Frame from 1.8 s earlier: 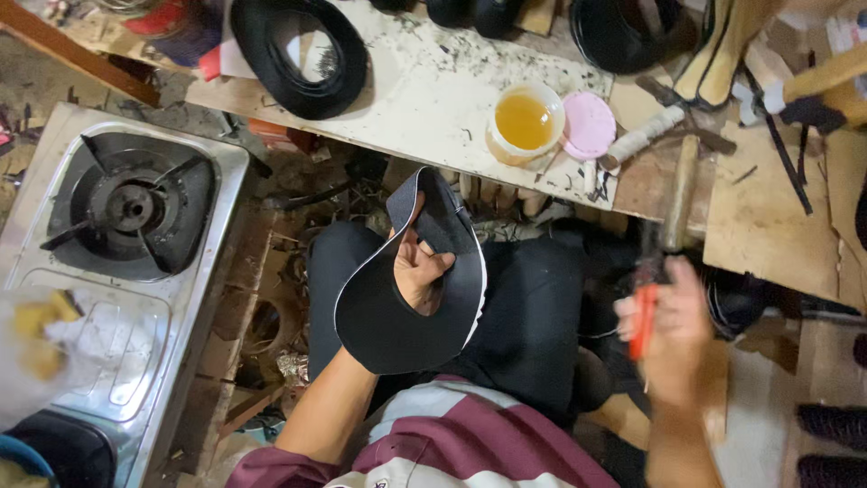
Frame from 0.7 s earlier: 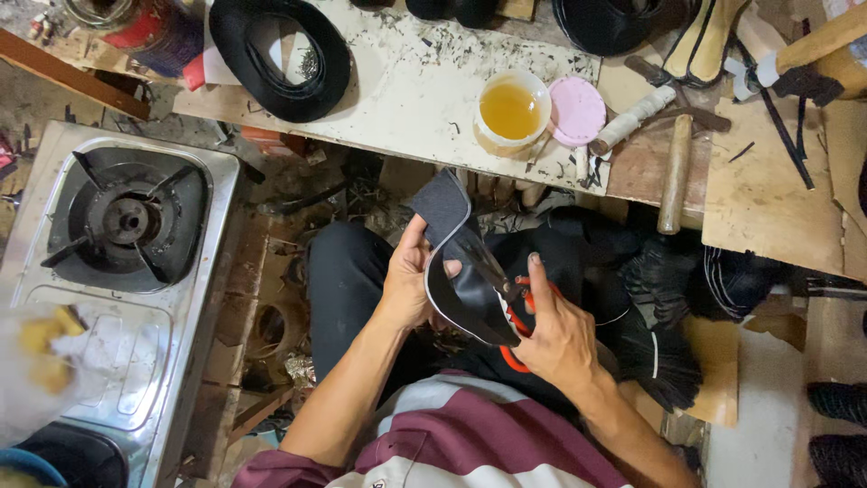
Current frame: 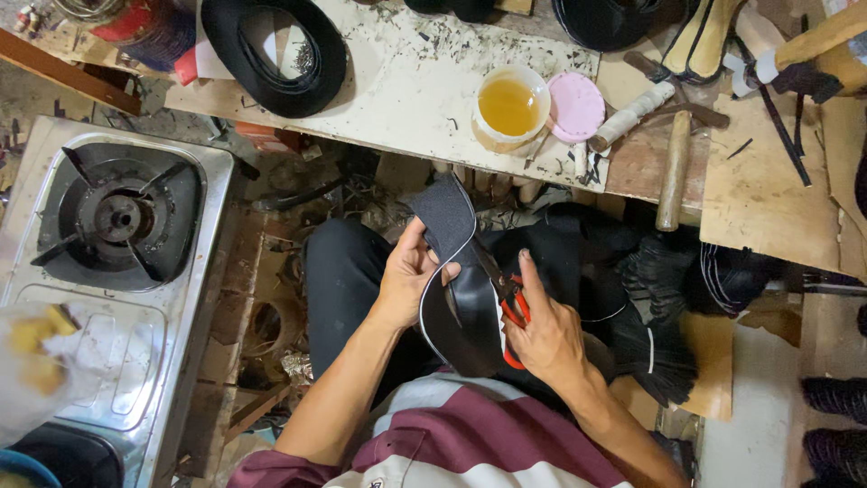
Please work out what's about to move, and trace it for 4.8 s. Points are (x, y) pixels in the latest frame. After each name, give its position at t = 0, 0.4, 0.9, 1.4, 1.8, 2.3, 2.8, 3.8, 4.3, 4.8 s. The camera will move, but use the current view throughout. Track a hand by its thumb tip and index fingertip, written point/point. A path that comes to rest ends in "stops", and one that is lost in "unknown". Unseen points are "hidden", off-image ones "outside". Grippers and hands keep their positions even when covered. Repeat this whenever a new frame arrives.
black shoe upper with white edge: (461, 282) (424, 308) (419, 309) (417, 315) (420, 315) (419, 314) (419, 318) (379, 309) (400, 314) (395, 319)
red-handled scissors: (508, 304) (500, 300) (496, 300) (498, 295) (499, 293) (501, 295) (502, 297) (733, 213) (738, 196) (738, 196)
left hand: (458, 270)/(438, 203) (428, 238)/(432, 221) (429, 250)/(425, 214) (436, 257)/(432, 231) (439, 258)/(435, 226) (437, 258)/(437, 232) (442, 261)/(442, 233) (427, 277)/(416, 230) (445, 279)/(441, 234) (441, 286)/(443, 249)
right hand: (505, 316)/(530, 253) (492, 320)/(520, 259) (495, 320)/(527, 258) (499, 315)/(524, 251) (498, 314)/(524, 251) (498, 318)/(527, 251) (503, 314)/(522, 254) (712, 207)/(780, 178) (562, 241)/(575, 206) (524, 234)/(536, 205)

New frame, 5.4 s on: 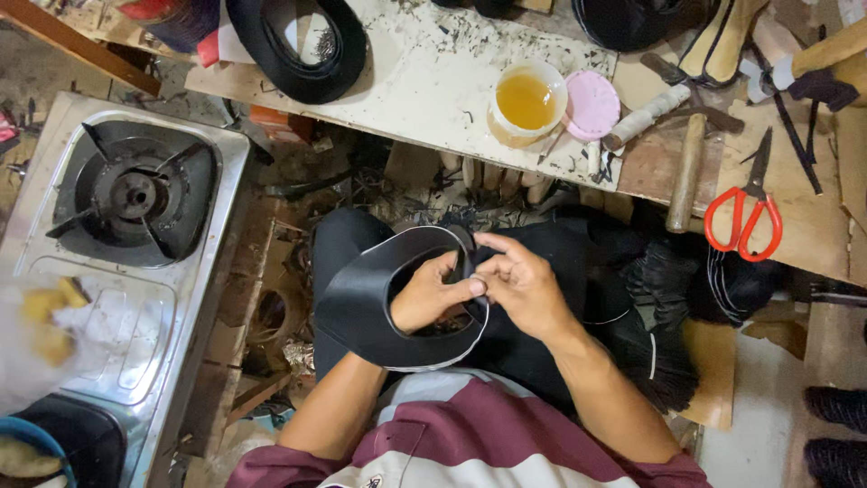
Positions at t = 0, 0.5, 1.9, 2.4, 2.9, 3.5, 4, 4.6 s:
black shoe upper with white edge: (396, 301) (402, 296) (399, 216) (406, 231) (400, 228) (385, 260) (364, 271) (414, 282)
left hand: (479, 284)/(478, 277) (454, 289)/(460, 265) (425, 240)/(442, 201) (435, 247)/(451, 202) (430, 245)/(451, 204) (412, 242)/(422, 199) (407, 229)/(407, 189) (440, 244)/(436, 204)
right hand: (477, 278)/(478, 238) (482, 274)/(483, 228) (489, 256)/(450, 231) (495, 263)/(453, 246) (497, 254)/(459, 240) (508, 140)/(528, 75) (481, 236)/(472, 210) (483, 269)/(455, 251)

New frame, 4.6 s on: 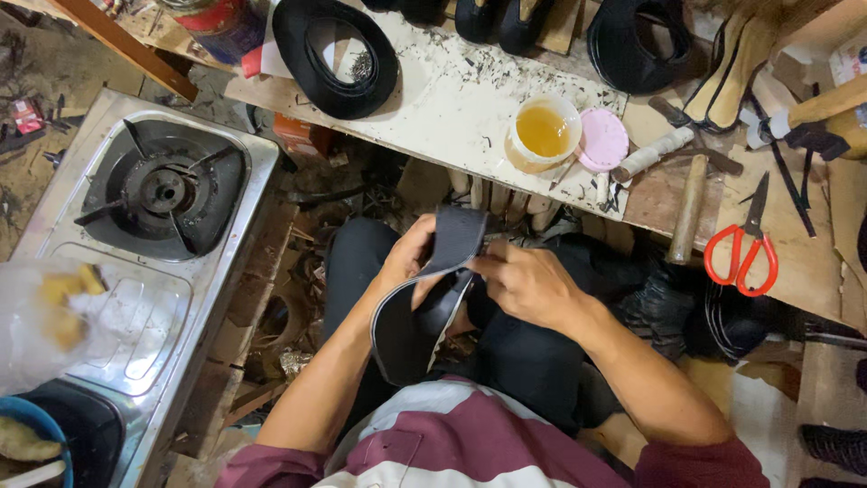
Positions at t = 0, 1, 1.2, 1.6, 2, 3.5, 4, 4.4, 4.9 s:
black shoe upper with white edge: (429, 296) (436, 279) (423, 296) (454, 298) (432, 334) (434, 297) (423, 293) (427, 292) (414, 274)
left hand: (458, 261)/(457, 223) (441, 248)/(435, 206) (439, 246)/(434, 217) (453, 271)/(450, 239) (449, 265)/(453, 253) (430, 252)/(443, 250) (431, 238)/(441, 230) (419, 228)/(436, 227) (383, 215)/(385, 192)
right hand: (494, 288)/(468, 269) (492, 271)/(491, 237) (461, 274)/(478, 226) (465, 266)/(478, 228) (477, 271)/(496, 213) (470, 272)/(451, 251) (482, 280)/(447, 266) (480, 276)/(451, 264) (510, 226)/(491, 213)

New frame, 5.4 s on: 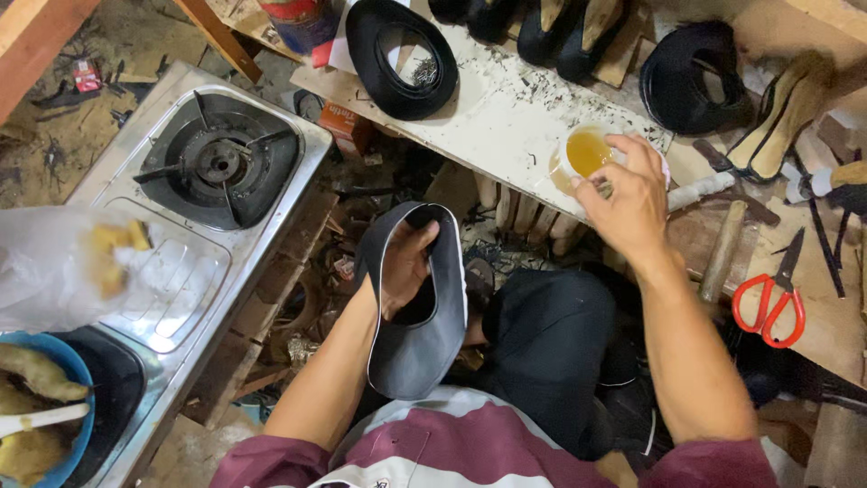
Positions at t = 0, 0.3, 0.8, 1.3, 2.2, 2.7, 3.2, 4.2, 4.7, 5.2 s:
black shoe upper with white edge: (416, 301) (427, 301) (437, 292) (445, 288) (440, 289) (426, 282) (445, 294) (416, 295) (425, 291) (406, 287)
left hand: (435, 223)/(439, 216) (461, 239)/(467, 235) (446, 215)/(450, 218) (463, 237)/(474, 235) (472, 260)/(454, 283) (460, 252)/(436, 273) (482, 267)/(459, 293) (462, 287)/(470, 303) (482, 286)/(495, 283) (461, 273)/(474, 269)
right hand: (572, 187)/(588, 178) (492, 290)/(475, 258) (499, 289)/(493, 254) (509, 275)/(488, 249) (518, 258)/(516, 224) (574, 204)/(583, 200) (538, 293)/(512, 275) (528, 315)/(510, 307) (523, 299)/(519, 262) (555, 233)/(564, 210)

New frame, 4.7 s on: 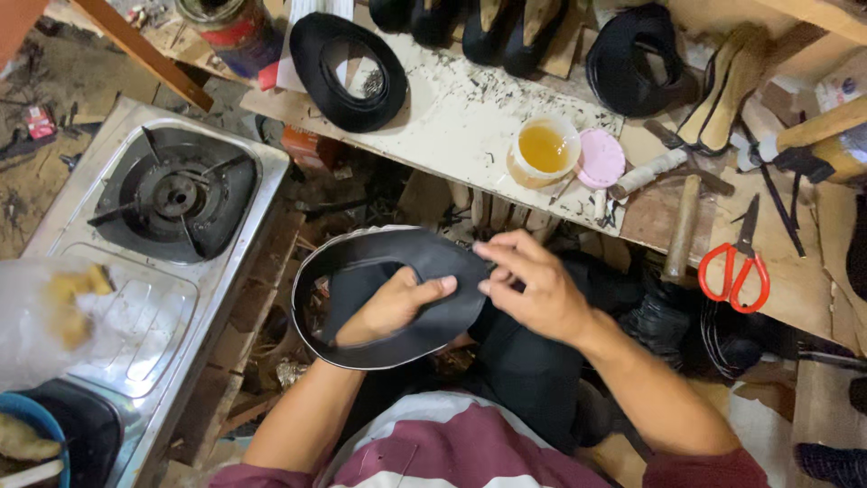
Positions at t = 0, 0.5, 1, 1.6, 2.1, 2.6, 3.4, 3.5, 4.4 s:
black shoe upper with white edge: (393, 296) (374, 294) (383, 303) (372, 311) (362, 297) (388, 313) (413, 304) stops
left hand: (449, 283)/(463, 279) (426, 273)/(440, 268) (442, 287)/(454, 284) (399, 249)/(408, 284) (390, 254)/(397, 280) (423, 281)/(429, 307) (428, 283)/(440, 302) (433, 276)/(442, 302) (427, 271)/(427, 296)
right hand: (491, 291)/(482, 255) (514, 222)/(520, 198) (494, 290)/(471, 272) (500, 266)/(488, 247) (532, 169)/(547, 158) (464, 273)/(441, 251) (518, 180)/(538, 143) (519, 181)/(540, 147) (488, 310)/(461, 305)

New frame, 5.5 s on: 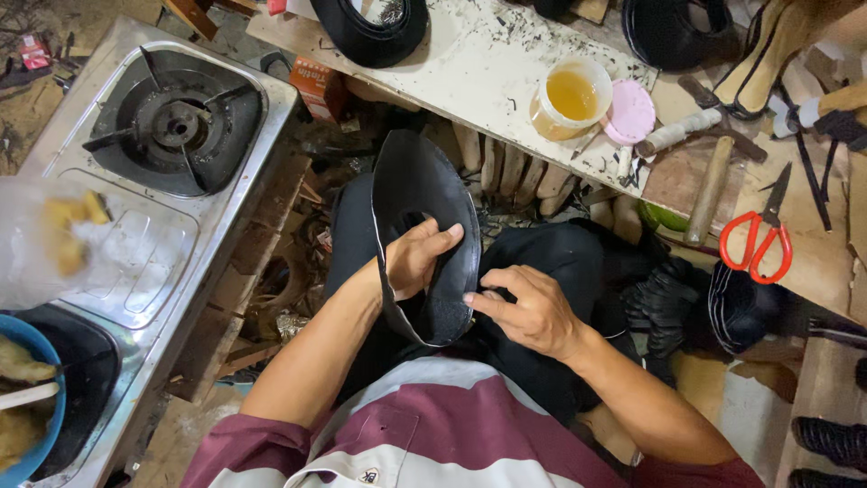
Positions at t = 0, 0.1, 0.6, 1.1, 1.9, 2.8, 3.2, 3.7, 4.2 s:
black shoe upper with white edge: (425, 237) (428, 239) (395, 271) (630, 379) (599, 349) (601, 324) stops
left hand: (460, 225)/(460, 243) (461, 228)/(466, 242) (436, 251)/(444, 260) (422, 236)/(419, 214) (376, 218)/(359, 212) (395, 219)/(383, 205) (398, 221)/(393, 206) (396, 220)/(386, 204) (405, 221)/(388, 211)
right hand: (484, 299)/(467, 296) (487, 304)/(470, 303) (446, 368)/(514, 306) (629, 452)/(702, 446) (643, 341)/(659, 341) (591, 313)/(629, 300) (594, 306)/(636, 302) (596, 305)/(624, 301) (584, 311)/(611, 305)

